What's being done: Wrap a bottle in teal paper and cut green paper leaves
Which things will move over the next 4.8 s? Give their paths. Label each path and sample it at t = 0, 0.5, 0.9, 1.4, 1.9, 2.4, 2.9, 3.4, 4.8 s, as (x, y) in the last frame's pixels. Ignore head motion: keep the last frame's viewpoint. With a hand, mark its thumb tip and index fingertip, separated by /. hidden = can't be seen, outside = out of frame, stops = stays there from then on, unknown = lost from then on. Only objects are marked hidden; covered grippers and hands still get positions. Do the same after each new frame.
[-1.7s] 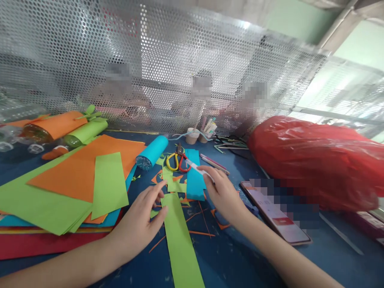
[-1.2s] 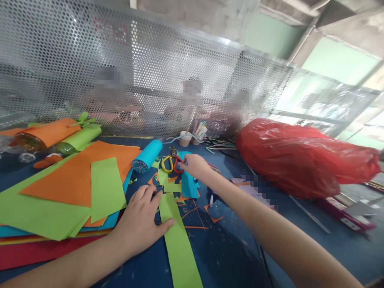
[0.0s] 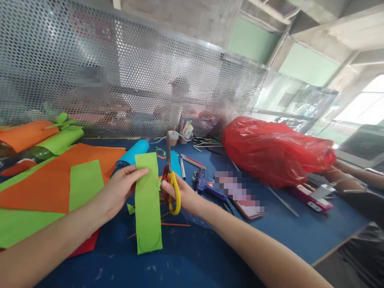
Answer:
yellow and red scissors: (170, 179) (168, 186) (166, 188) (166, 188) (167, 188) (167, 187) stops
green paper strip with drawn curves: (148, 203) (145, 192) (145, 201) (147, 199) (151, 200) (155, 199) (155, 198) (151, 196) (133, 190)
left hand: (153, 170)/(153, 170) (151, 163)/(153, 165) (152, 164)/(155, 166) (151, 165)/(155, 169) (152, 166)/(156, 168) (154, 169)/(156, 171) (154, 168)/(156, 172) (152, 167)/(155, 171) (148, 161)/(147, 168)
right hand: (161, 177)/(163, 183) (167, 187)/(163, 200) (163, 193)/(161, 200) (163, 193)/(162, 198) (163, 191)/(161, 197) (163, 190)/(158, 194) (163, 188)/(159, 196) (163, 188)/(164, 200) (163, 184)/(166, 197)

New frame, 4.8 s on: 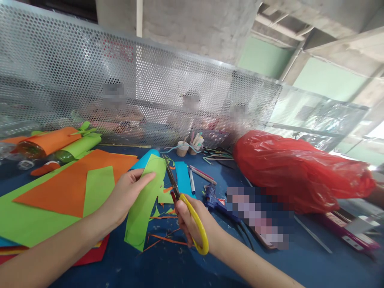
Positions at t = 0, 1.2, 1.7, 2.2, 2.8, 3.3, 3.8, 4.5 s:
yellow and red scissors: (181, 200) (187, 200) (176, 206) (176, 211) (179, 211) (182, 209) (182, 209) (182, 206)
green paper strip with drawn curves: (145, 202) (154, 165) (128, 172) (120, 182) (128, 188) (128, 194) (128, 201) (130, 198)
left hand: (160, 173)/(159, 179) (168, 187)/(168, 183) (145, 166)/(146, 174) (153, 172)/(155, 177) (160, 179)/(162, 184) unknown
right hand: (174, 198)/(176, 212) (186, 207)/(177, 209) (175, 215)/(170, 219) (174, 216)/(165, 225) (179, 214)/(168, 222) (183, 209)/(170, 223) (184, 207)/(167, 219) (183, 202)/(169, 220)

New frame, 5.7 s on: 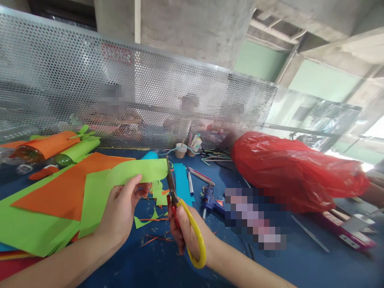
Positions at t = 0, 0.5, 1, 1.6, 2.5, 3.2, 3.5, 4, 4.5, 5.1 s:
green paper strip with drawn curves: (136, 171) (138, 168) (139, 168) (140, 170) (139, 168) (142, 164) (145, 167) (149, 171) stops
left hand: (145, 174)/(144, 179) (141, 173)/(141, 177) (142, 171)/(142, 175) (154, 174)/(152, 178) (153, 173)/(150, 175) (149, 168)/(146, 174) (152, 174)/(152, 177) (156, 177)/(154, 179) stops
right hand: (174, 205)/(170, 218) (173, 206)/(170, 222) (173, 206)/(169, 221) (169, 215)/(169, 228) (168, 216)/(168, 226) (170, 214)/(168, 230) unknown

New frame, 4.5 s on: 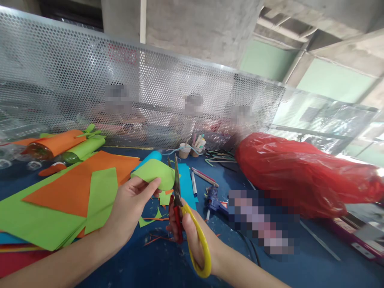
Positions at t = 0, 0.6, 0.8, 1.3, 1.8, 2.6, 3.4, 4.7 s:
left hand: (162, 179)/(160, 182) (161, 177)/(159, 181) (161, 177)/(160, 178) (159, 175)/(159, 171) (157, 173)/(157, 168) (153, 171)/(154, 169) (154, 171)/(158, 163) (160, 172)/(160, 167)
right hand: (181, 215)/(172, 223) (181, 212)/(175, 221) (182, 212)/(176, 221) (179, 208)/(179, 223) (179, 208)/(180, 223) (176, 211)/(181, 225) (173, 210)/(180, 223) (178, 213)/(170, 232)

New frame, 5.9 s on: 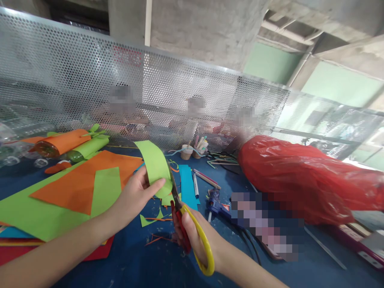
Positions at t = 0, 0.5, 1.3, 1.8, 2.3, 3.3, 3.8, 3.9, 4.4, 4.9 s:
yellow and red scissors: (181, 210) (181, 210) (195, 193) (193, 194) (189, 201) (185, 207) (182, 212) stops
green paper strip with drawn curves: (156, 166) (159, 173) (165, 178) (159, 178) (156, 182) (161, 227) (160, 217) (158, 215) (156, 216) (155, 217)
left hand: (166, 177)/(165, 167) (168, 178)/(166, 168) (173, 190)/(171, 178) (165, 177)/(165, 171) (162, 178)/(161, 171) (172, 185)/(173, 189) (170, 180)/(172, 185) (170, 180)/(171, 185) (171, 182)/(170, 191) (170, 183)/(169, 191)
right hand: (181, 211)/(176, 229) (178, 210)/(173, 223) (172, 204)/(184, 202) (175, 207)/(184, 202) (188, 188)/(173, 204) unknown

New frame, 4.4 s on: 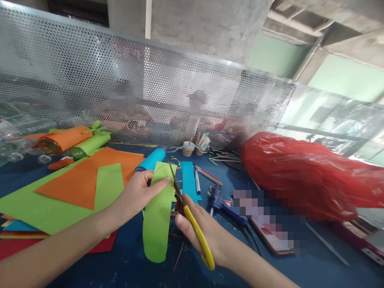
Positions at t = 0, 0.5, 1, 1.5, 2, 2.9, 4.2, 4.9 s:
green paper strip with drawn curves: (158, 212) (157, 212) (157, 213) (160, 213) (171, 216) (171, 216) (175, 218) (159, 217)
left hand: (173, 179)/(172, 187) (172, 179)/(171, 187) (171, 179)/(170, 187) (173, 179)/(172, 186) (173, 181)/(174, 188) (174, 180)/(175, 191) (169, 176)/(173, 176) (166, 171)/(167, 177)
right hand: (172, 217)/(173, 210) (174, 210)/(175, 209) (179, 210)/(176, 212) (180, 205)/(178, 216) unknown

